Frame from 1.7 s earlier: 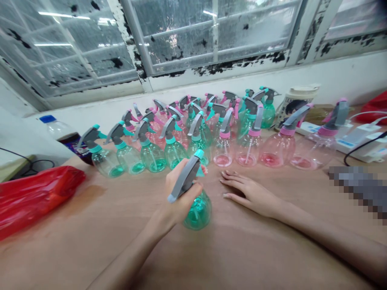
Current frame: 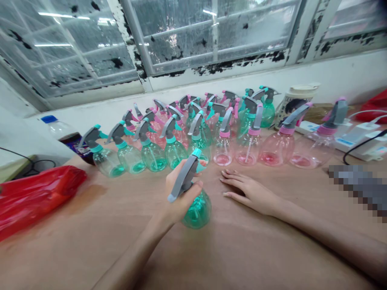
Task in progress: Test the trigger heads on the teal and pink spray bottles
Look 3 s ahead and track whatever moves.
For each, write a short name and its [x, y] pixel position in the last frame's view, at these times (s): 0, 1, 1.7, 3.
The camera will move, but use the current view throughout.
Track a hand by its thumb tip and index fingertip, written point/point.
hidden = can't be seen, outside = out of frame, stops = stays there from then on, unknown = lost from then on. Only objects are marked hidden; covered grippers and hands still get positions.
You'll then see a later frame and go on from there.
left hand: [201, 183]/[205, 167] [206, 182]/[206, 164] [204, 182]/[206, 162] [202, 200]/[190, 174]

